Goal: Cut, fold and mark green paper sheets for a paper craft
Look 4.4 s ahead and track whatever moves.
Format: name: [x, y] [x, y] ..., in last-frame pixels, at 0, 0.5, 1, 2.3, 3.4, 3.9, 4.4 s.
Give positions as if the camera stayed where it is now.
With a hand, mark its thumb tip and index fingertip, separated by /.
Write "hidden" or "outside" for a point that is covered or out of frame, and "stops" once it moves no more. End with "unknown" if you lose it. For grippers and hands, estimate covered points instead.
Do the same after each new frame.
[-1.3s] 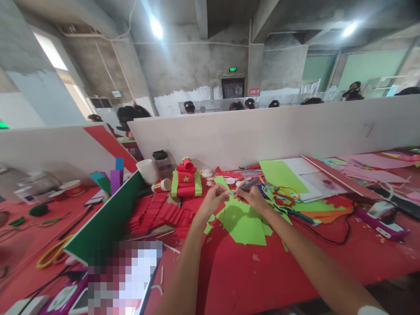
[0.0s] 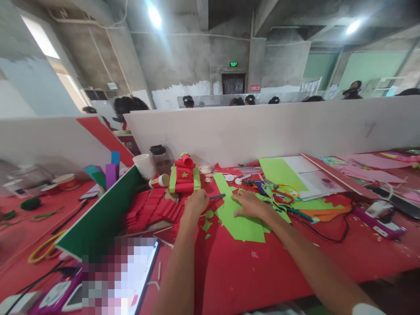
small green paper square: [241, 219] [242, 221] [244, 210] [244, 203] [242, 194] [242, 193] [240, 197]
left hand: [207, 200]/[207, 200] [218, 212]/[219, 208] [220, 215]/[221, 209] [225, 208]/[220, 210] [214, 193]/[216, 192] [228, 196]/[222, 203] [226, 198]/[219, 205]
right hand: [234, 218]/[232, 201] [238, 215]/[240, 203] [253, 196]/[252, 189] [248, 191]/[250, 189] [250, 183]/[251, 183] [249, 184]/[251, 183] [248, 181]/[249, 179]

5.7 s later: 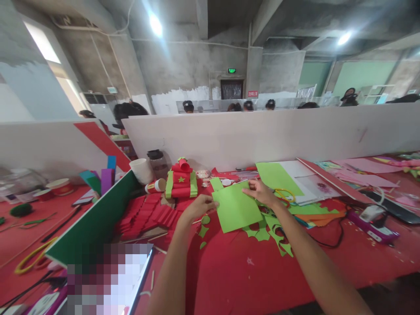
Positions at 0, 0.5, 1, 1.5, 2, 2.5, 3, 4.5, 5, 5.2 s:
small green paper square: [237, 207] [243, 218] [226, 220] stops
left hand: [220, 204]/[213, 211] [228, 165]/[227, 159] [216, 208]/[216, 204] [211, 206]/[213, 202] [211, 205]/[210, 206] [210, 205]/[210, 203] [209, 206]/[210, 204] [211, 208]/[212, 205] stops
right hand: [243, 191]/[242, 188] [243, 196]/[243, 196] [239, 190]/[239, 188] [286, 187]/[293, 181] [287, 185]/[293, 182] [282, 184]/[295, 179] [279, 182]/[288, 176] [268, 175]/[271, 169] [254, 179]/[262, 167] [256, 176]/[263, 168]

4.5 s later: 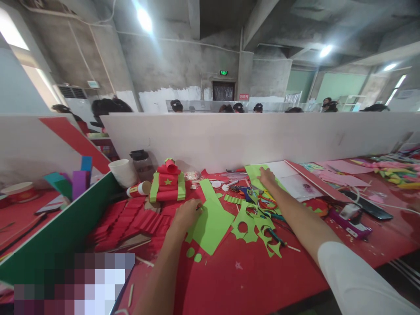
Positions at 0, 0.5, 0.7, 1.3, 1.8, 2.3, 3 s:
large green paper sheet: [262, 178] [268, 178] [268, 178] [267, 176] [262, 173] [212, 214] [215, 202]
left hand: [199, 211]/[201, 209] [199, 211]/[201, 209] [200, 211]/[201, 210] [201, 210]/[201, 210] [201, 207]/[202, 204] [217, 201]/[209, 177] [202, 195]/[200, 178]
right hand: [257, 176]/[261, 171] [245, 180]/[252, 169] [246, 178]/[252, 170] [249, 178]/[254, 171] [252, 156]/[253, 150] [206, 167]/[199, 155] [229, 192]/[228, 175]

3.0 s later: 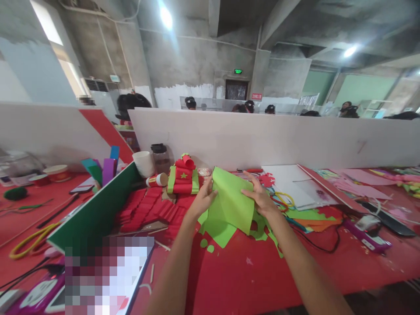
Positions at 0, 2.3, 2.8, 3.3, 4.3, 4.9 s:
small green paper square: [220, 232] hidden [234, 201] [234, 203] [235, 205] [243, 193]
small green paper square: hidden [221, 235] [233, 239] stops
large green paper sheet: [231, 199] hidden [241, 182] [240, 189] [240, 184] [254, 175]
left hand: [217, 191]/[216, 174] [223, 216]/[223, 216] [226, 191]/[222, 190] [227, 190]/[222, 183] unknown

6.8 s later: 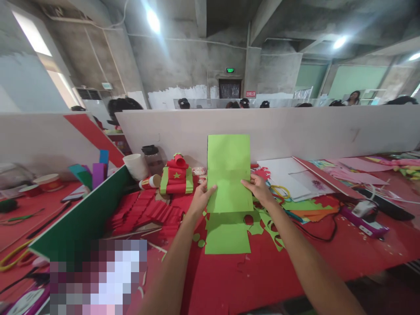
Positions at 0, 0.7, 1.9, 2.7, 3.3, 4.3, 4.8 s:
small green paper square: [229, 192] [230, 194] [224, 186] [222, 185] [220, 169] [207, 155] [209, 157]
large green paper sheet: [229, 171] [228, 172] [220, 173] [217, 165] [215, 151] [203, 134] [205, 136]
orange and yellow scissors: [278, 193] [278, 193] [272, 190] [271, 188] [269, 177] [241, 185] [240, 186]
left hand: [219, 185]/[218, 179] [225, 189]/[224, 184] [216, 187]/[214, 181] [217, 186]/[216, 183] [215, 170]/[215, 165] [203, 158]/[202, 154] [205, 159]/[205, 156]
right hand: [241, 182]/[239, 177] [242, 182]/[240, 177] [275, 191]/[270, 186] [276, 188]/[274, 183] [269, 180]/[267, 172] [240, 185]/[236, 189] [238, 185]/[235, 189]

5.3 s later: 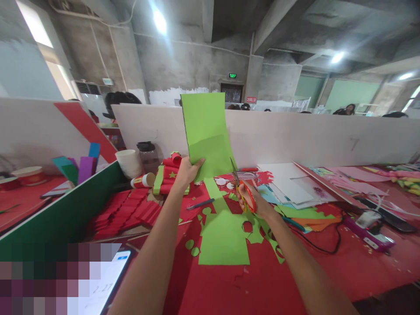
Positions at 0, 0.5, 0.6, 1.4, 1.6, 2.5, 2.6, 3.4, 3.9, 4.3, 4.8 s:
small green paper square: [209, 157] [209, 157] [209, 157] [209, 157] [209, 157] [211, 158] [211, 158] [213, 159] [216, 167] [212, 173] [215, 176]
large green paper sheet: [207, 136] [207, 135] [206, 135] [207, 135] [207, 135] [214, 137] [214, 137] [217, 137] [221, 149] [227, 161] [223, 165]
left hand: [205, 160]/[204, 156] [205, 160]/[204, 156] [205, 160]/[204, 155] [204, 160]/[204, 156] [205, 160]/[205, 157] [208, 159]/[206, 157] [208, 159]/[206, 157] [210, 161]/[209, 158] [211, 162]/[209, 163] [211, 167]/[209, 168] [210, 174]/[209, 174]

